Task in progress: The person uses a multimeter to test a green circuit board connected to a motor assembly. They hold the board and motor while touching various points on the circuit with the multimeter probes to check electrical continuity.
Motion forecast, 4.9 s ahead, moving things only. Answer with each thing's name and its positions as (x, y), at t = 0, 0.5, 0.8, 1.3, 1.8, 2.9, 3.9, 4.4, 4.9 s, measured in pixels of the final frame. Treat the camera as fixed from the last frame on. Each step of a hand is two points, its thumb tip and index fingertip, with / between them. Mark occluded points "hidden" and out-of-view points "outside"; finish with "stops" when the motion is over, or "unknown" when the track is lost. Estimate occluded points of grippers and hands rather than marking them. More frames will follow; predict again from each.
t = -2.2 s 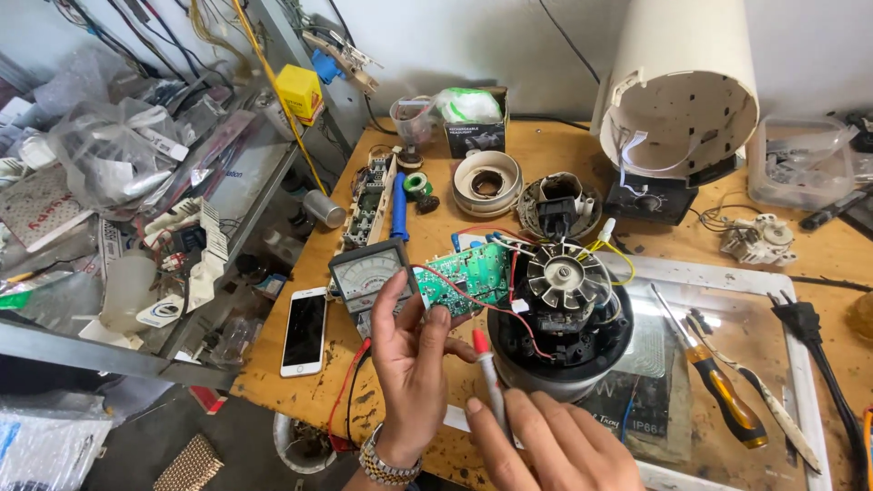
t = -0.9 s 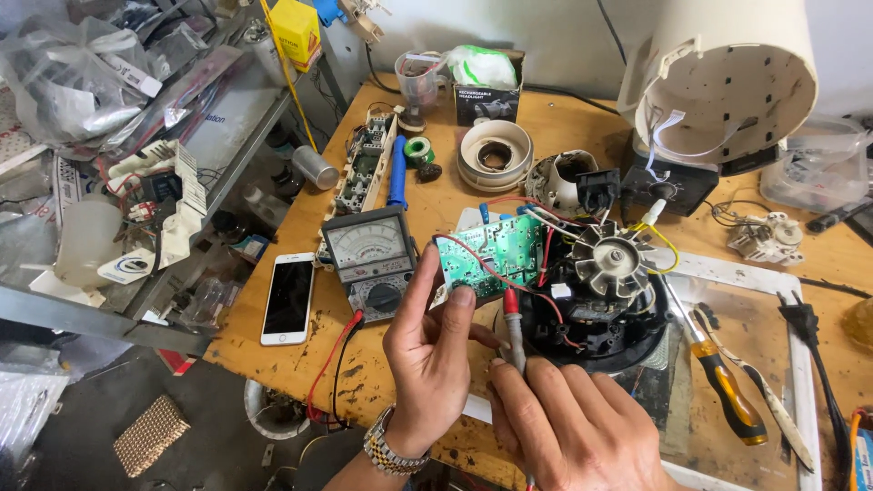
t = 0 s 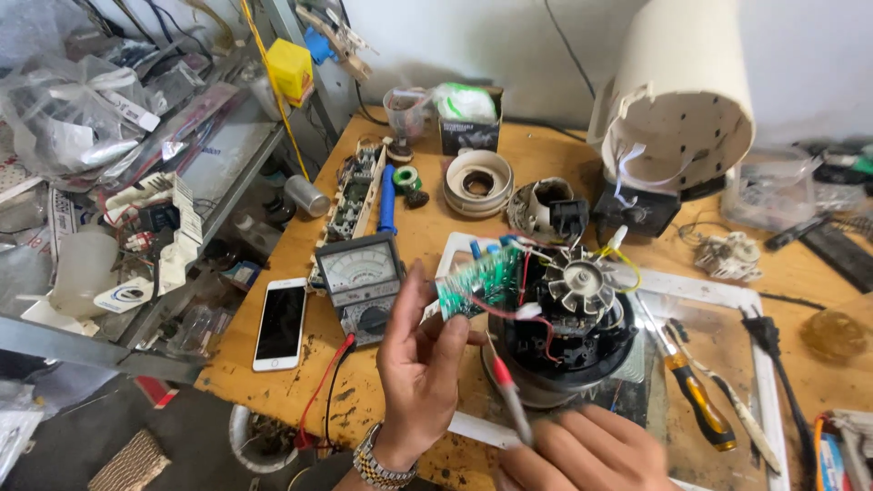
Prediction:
green circuit board: (477, 284) (488, 292) (473, 294) (461, 287) stops
red-tipped multimeter probe: (511, 400) (639, 354) (690, 322) (509, 316) (506, 321) (505, 354) (530, 350) stops
left hand: (455, 325)/(414, 265) (462, 324)/(453, 309) (449, 322)/(443, 324) (423, 334)/(442, 321) (426, 333)/(446, 323) (429, 328)/(443, 323) (437, 326)/(441, 324) stops
right hand: (501, 444)/(514, 456) (649, 426)/(637, 400) (697, 383)/(686, 351) (560, 361)/(532, 352) (549, 350)/(533, 358) (512, 382)/(495, 376) (542, 381)/(521, 375) (550, 364)/(527, 367) (550, 382)/(533, 373)

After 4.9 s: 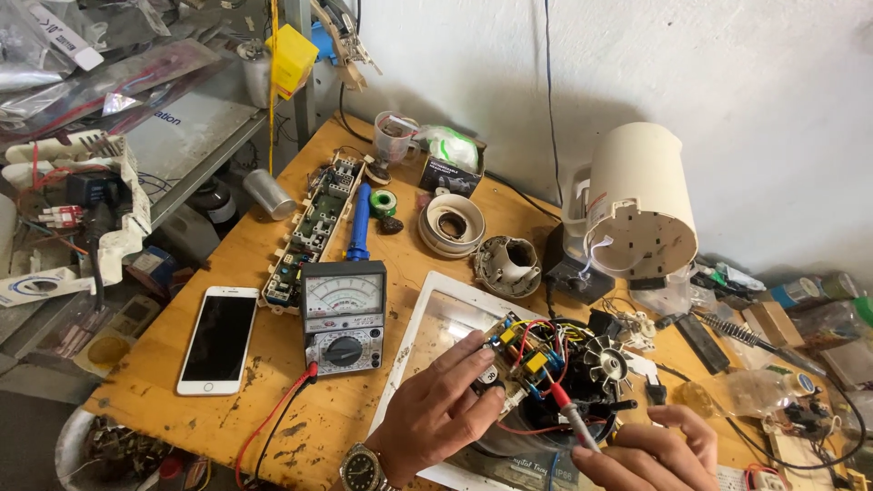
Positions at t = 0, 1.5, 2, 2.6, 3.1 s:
green circuit board: (520, 356) (520, 355) (496, 342) (452, 323) (439, 325)
red-tipped multimeter probe: (576, 421) (566, 423) (618, 425) outside (588, 452)
left hand: (482, 389)/(501, 391) (487, 390)/(500, 392) (488, 381)/(484, 349) (512, 372)/(506, 342) (501, 370)/(506, 366)
right hand: (594, 456)/(573, 443) (578, 451)/(560, 442) (663, 490)/(617, 459) outside outside/(582, 471)

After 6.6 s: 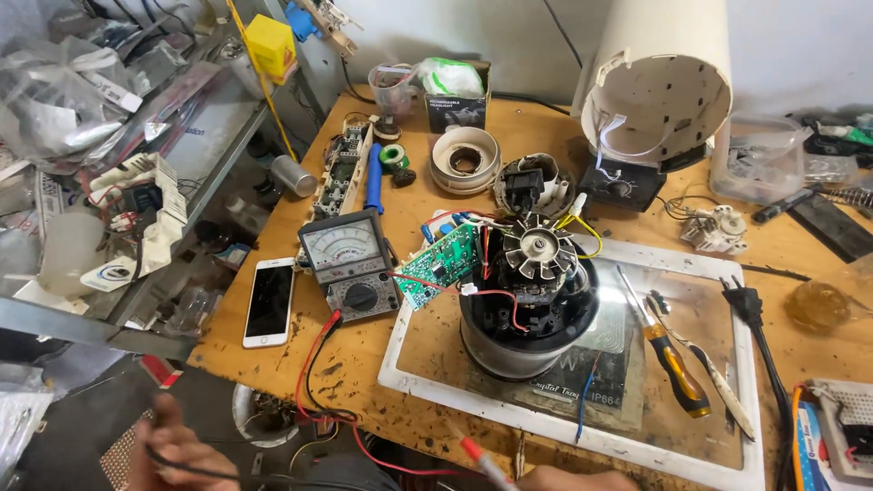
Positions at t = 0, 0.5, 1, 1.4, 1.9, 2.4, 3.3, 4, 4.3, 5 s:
red-tipped multimeter probe: hidden hidden hidden (505, 421) (470, 359) (459, 349) (453, 334) (452, 337) (452, 336) (475, 338)
black-tipped gray multimeter probe: hidden (489, 473) (334, 475) (313, 375) (373, 367) (376, 366) (372, 357) (370, 362) (373, 361) (355, 392)
left hand: (145, 422)/(165, 395) outside/(490, 430) (372, 432)/(374, 408) (335, 321)/(333, 282) (399, 343)/(386, 284) (406, 336)/(388, 274) (397, 331)/(386, 271) (397, 335)/(388, 273) (399, 335)/(388, 275) (375, 353)/(378, 316)

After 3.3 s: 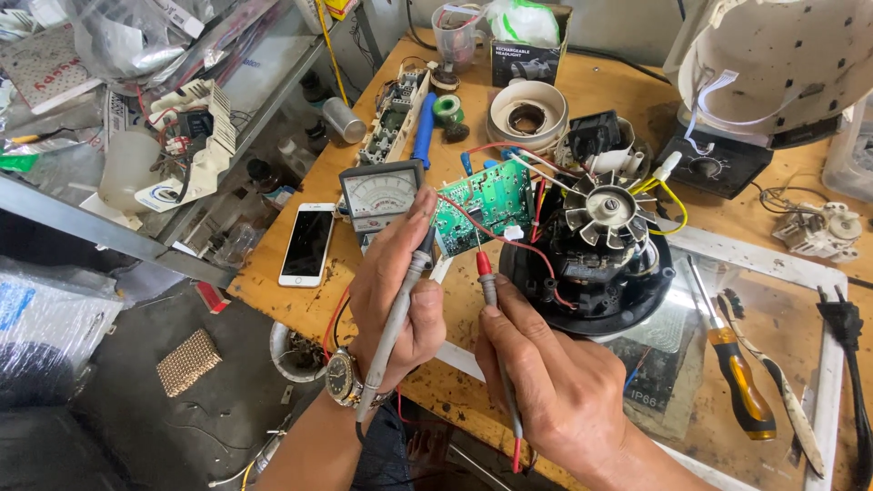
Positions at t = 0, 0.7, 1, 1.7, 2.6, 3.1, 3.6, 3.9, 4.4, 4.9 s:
red-tipped multimeter probe: (492, 306) (491, 308) (491, 307) (519, 313) (532, 314) (536, 311) (531, 309) (531, 308) (527, 303) (514, 300)
black-tipped gray multimeter probe: (397, 316) (394, 322) (398, 321) (374, 351) (408, 306) (397, 302) (391, 300) (393, 299) (401, 293) (403, 293)
left hand: (429, 291)/(425, 221) (428, 295)/(426, 224) (430, 296)/(426, 226) (402, 312)/(409, 271) (461, 276)/(444, 241) (454, 269)/(438, 235) (453, 268)/(437, 234) (454, 267)/(437, 233) (462, 259)/(446, 231) (467, 249)/(456, 224)
right hand: (479, 332)/(491, 309) (478, 331)/(492, 309) (481, 337)/(490, 309) (506, 345)/(517, 327) (536, 373)/(523, 326) (536, 351)/(530, 321) (528, 346)/(528, 325) (530, 347)/(529, 322) (528, 340)/(523, 318) (494, 337)/(508, 313)

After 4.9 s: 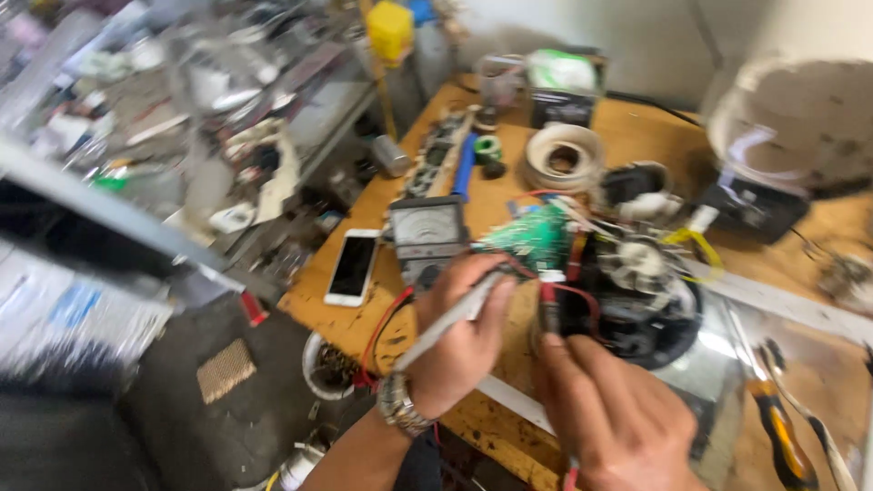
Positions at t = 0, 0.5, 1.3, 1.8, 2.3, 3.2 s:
black-tipped gray multimeter probe: (450, 318) (465, 313) (471, 320) (445, 309) (443, 305) (439, 298)
right hand: (531, 364)/(545, 343) (540, 343)/(550, 338) (535, 349)/(547, 342) (540, 383)/(553, 359) (541, 368)/(553, 347) (544, 370)/(550, 341)

